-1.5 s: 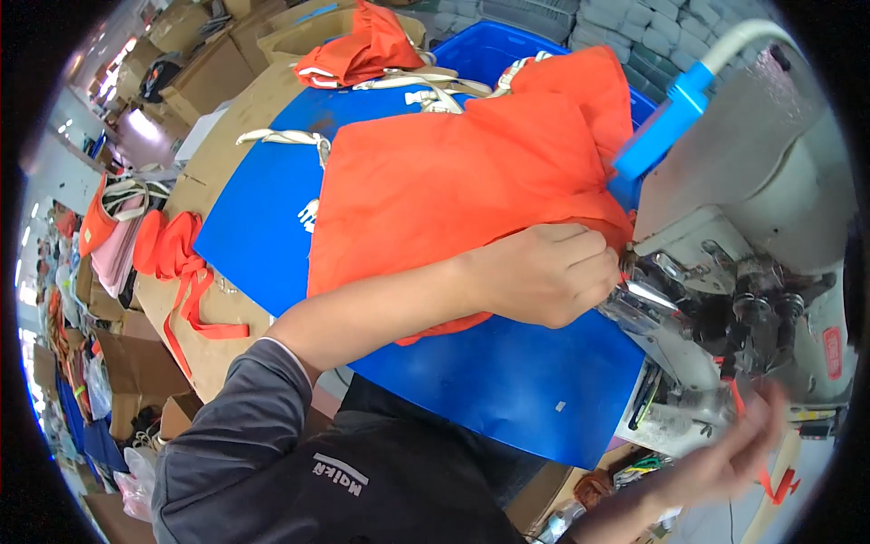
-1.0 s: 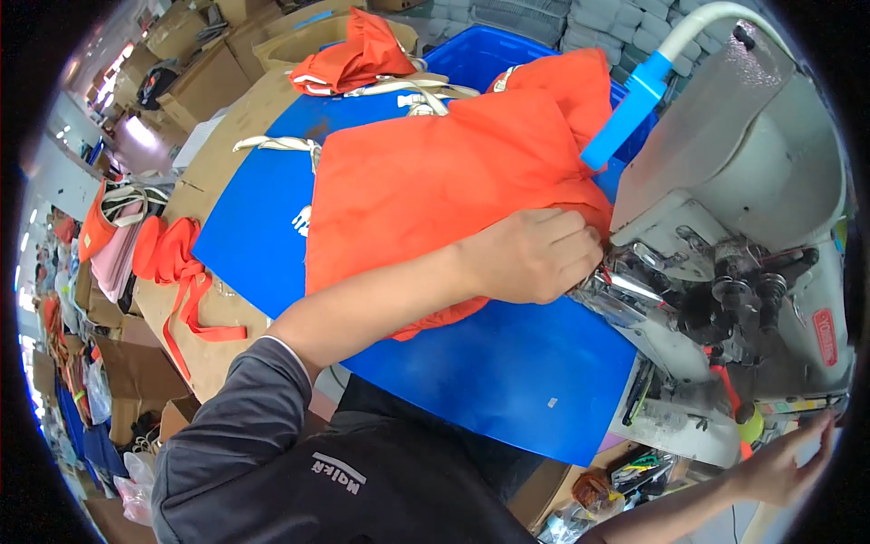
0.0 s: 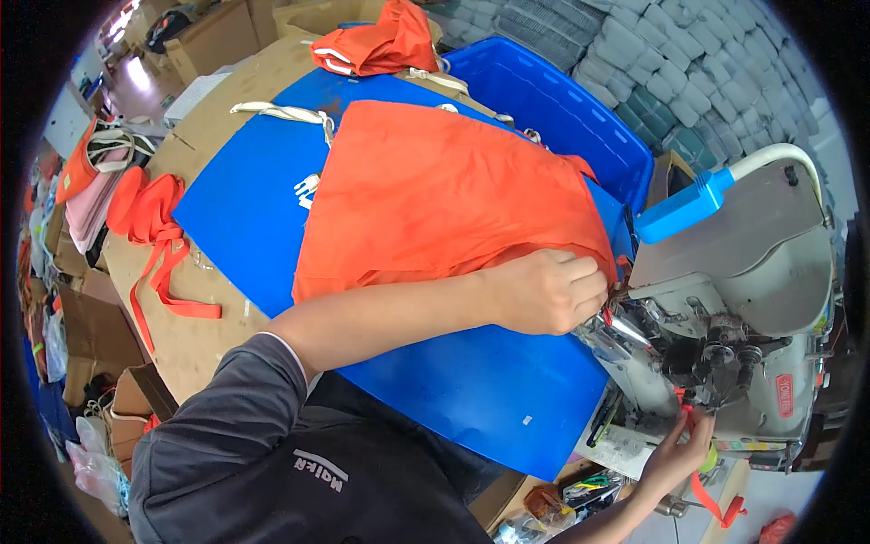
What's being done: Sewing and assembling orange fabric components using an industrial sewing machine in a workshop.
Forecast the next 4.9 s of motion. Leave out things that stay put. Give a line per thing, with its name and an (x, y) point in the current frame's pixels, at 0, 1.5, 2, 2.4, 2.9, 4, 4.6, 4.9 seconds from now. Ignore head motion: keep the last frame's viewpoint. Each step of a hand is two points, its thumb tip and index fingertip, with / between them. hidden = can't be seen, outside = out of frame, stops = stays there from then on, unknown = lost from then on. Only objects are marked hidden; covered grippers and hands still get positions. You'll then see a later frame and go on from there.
large orange bag with white zipper: (442, 204) (447, 200) (442, 198) (448, 204) (449, 242) (452, 216) (432, 190) (394, 205)
orange bag with olive panel and cream straps: (578, 166) (578, 166) (578, 166) (578, 166) (578, 166) (528, 141) (544, 141) (554, 141)
left hand: (578, 305)/(593, 292) (580, 294)/(593, 281) (583, 287)/(592, 273) (441, 303)/(456, 239) (420, 343)/(411, 324) (595, 194)/(574, 169) (623, 153)/(620, 150) (567, 169)/(546, 184)
right hand: (686, 413)/(692, 410) (682, 408)/(686, 405) (685, 417)/(702, 406) (675, 429)/(705, 424) (404, 403)/(461, 305) (608, 430)/(611, 445) (519, 319)/(525, 319) (489, 296)/(499, 286)

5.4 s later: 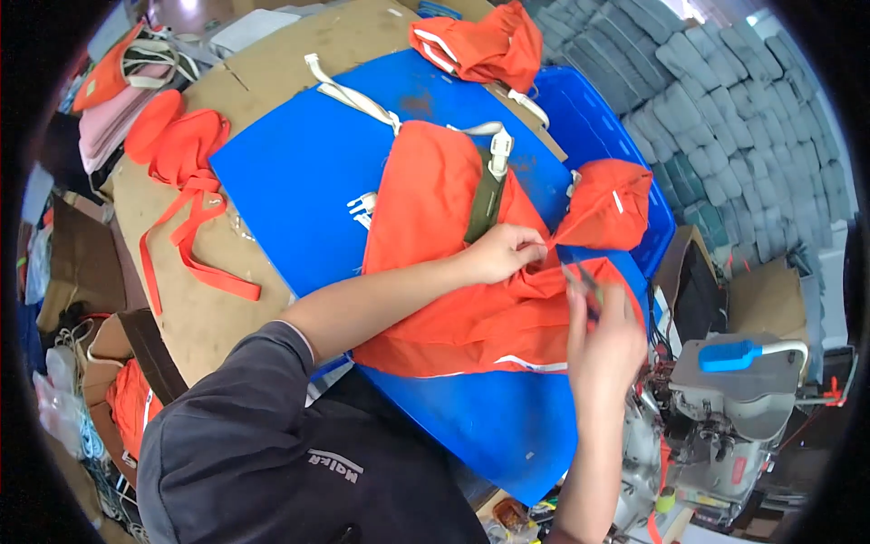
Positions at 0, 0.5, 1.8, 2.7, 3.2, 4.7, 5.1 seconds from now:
large orange bag with white zipper: (469, 292) (461, 275) (467, 277) (479, 283) (498, 260) (473, 365) (499, 332)
orange bag with olive panel and cream straps: (608, 204) (605, 206) (605, 209) (605, 182) stops
thread snips with yellow-green handles: (589, 286) (563, 261) (552, 263) (598, 429) hidden (590, 453) (590, 453)
left hand: (544, 253)/(542, 260) (547, 270)/(543, 277) (547, 270)/(542, 274) (551, 282)/(534, 261) (539, 233)/(535, 199) (648, 440)/(622, 404) (685, 350)/(650, 305)
right hand: (577, 295)/(599, 299) (565, 270)/(579, 269) (555, 275)/(569, 278) (583, 412)/(610, 413) (589, 469)/(606, 471) (545, 437)/(548, 393) (535, 431)/(556, 414)

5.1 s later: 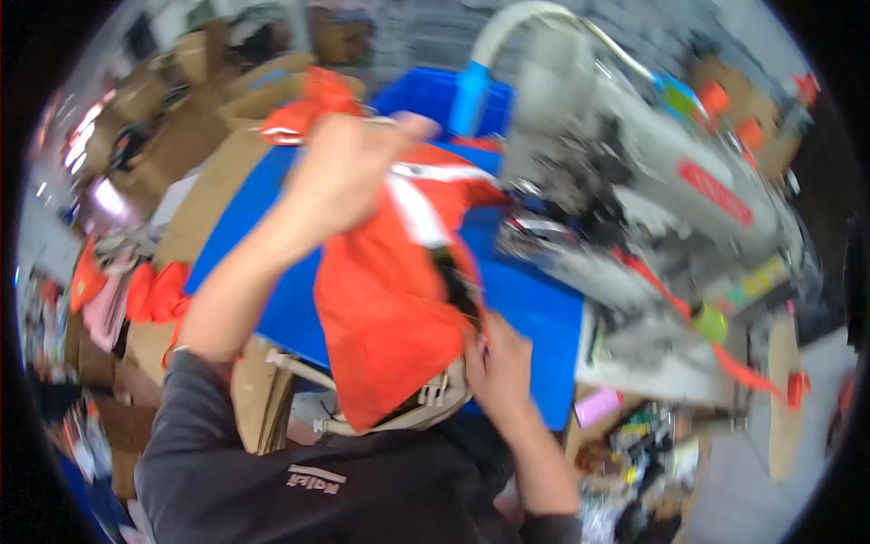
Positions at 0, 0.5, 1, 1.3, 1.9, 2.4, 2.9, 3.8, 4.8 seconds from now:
large orange bag with white zipper: (401, 279) (398, 271) (425, 294) (424, 302) (411, 274) (421, 296) (431, 247) (377, 336) (387, 329)
left hand: (425, 142)/(405, 151) (302, 303)/(315, 229) (497, 203)/(472, 177) (512, 204)/(491, 184) (423, 363)/(410, 363) (371, 345)/(375, 338) (325, 161)/(351, 156) (194, 458)/(213, 443) (477, 305)/(491, 265)
right hand: (460, 331)/(464, 303) (425, 343)/(425, 308) (455, 350)/(478, 336) (489, 408)/(519, 378) (442, 391)/(449, 362) (496, 350)/(494, 316) (376, 317)/(396, 292) (538, 260)/(533, 252) (477, 287)/(500, 274)

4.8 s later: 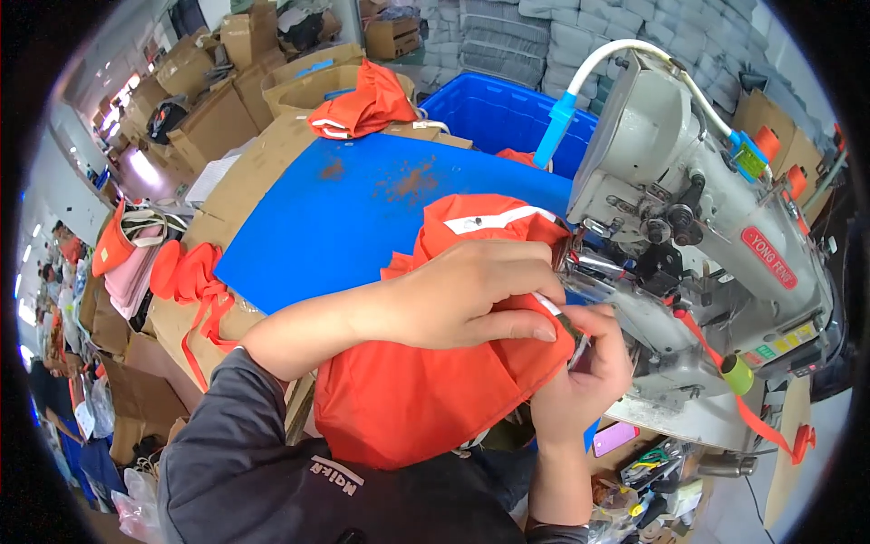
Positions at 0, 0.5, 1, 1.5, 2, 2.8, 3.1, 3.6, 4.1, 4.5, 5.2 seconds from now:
left hand: (535, 341)/(555, 304) (543, 351)/(564, 325) (541, 343)/(549, 324) (548, 340)/(557, 320) (544, 354)/(556, 327) (551, 358)/(559, 332) (553, 359)/(558, 332) (549, 360)/(558, 337) (551, 359)/(561, 336) (553, 364)/(563, 339) (559, 346)/(561, 328)
right hand: (537, 323)/(562, 313) (562, 336)/(589, 324) (541, 369)/(567, 356) (532, 358)/(551, 356) (537, 358)/(552, 361) (544, 364)/(563, 368) (569, 360)/(575, 353) (560, 356)/(578, 358) (570, 361)/(576, 358) (569, 362)/(576, 359) (571, 345)/(583, 346)

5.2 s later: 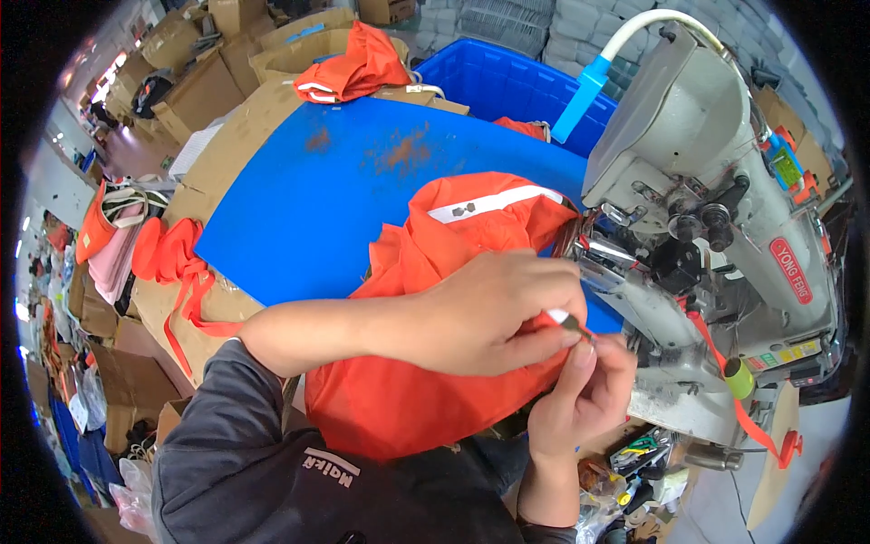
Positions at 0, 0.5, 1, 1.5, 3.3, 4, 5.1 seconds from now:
large orange bag with white zipper: (435, 340) (451, 319) (455, 308) (460, 302) (456, 305) (462, 309) (459, 284)
left hand: (564, 341)/(568, 322) (573, 266)/(567, 268) (577, 251)/(557, 258) (572, 247)/(557, 258) (576, 241)/(567, 251) (580, 235)/(576, 239) (529, 327)/(551, 289)
right hand: (576, 339)/(589, 341) (578, 277)/(574, 287) (595, 261)/(584, 268) (590, 260)/(579, 267) (595, 255)/(584, 269) unknown

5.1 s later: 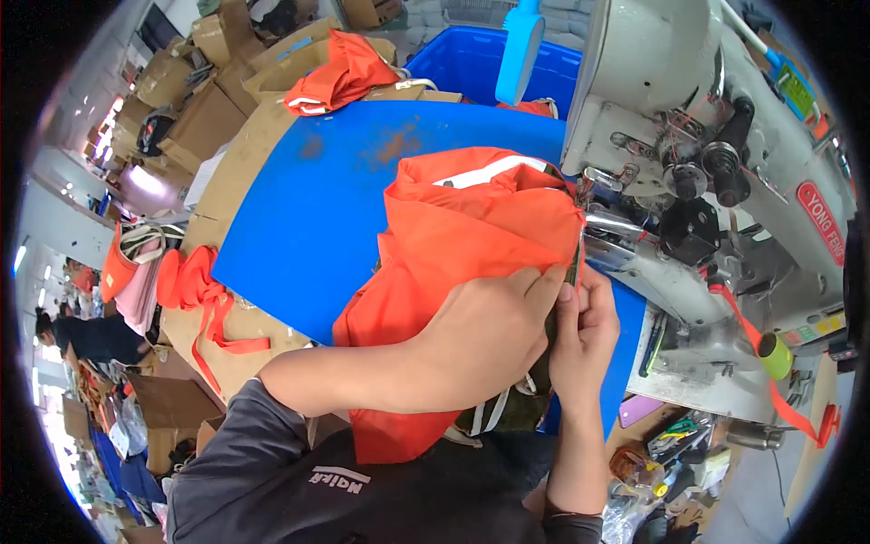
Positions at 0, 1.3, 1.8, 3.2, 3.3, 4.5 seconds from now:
large orange bag with white zipper: (455, 279) (457, 278) (457, 275) (474, 275) (474, 276) (467, 285)
left hand: (533, 318)/(553, 274) (544, 282)/(558, 247) (555, 287)/(575, 254) (506, 332)/(524, 282) (505, 331)/(524, 280) (539, 358)/(561, 291)
right hand: (566, 281)/(566, 261) (555, 273)/(560, 257) (577, 257)/(572, 241) (524, 356)/(563, 317) (526, 356)/(569, 318) (548, 350)/(565, 302)

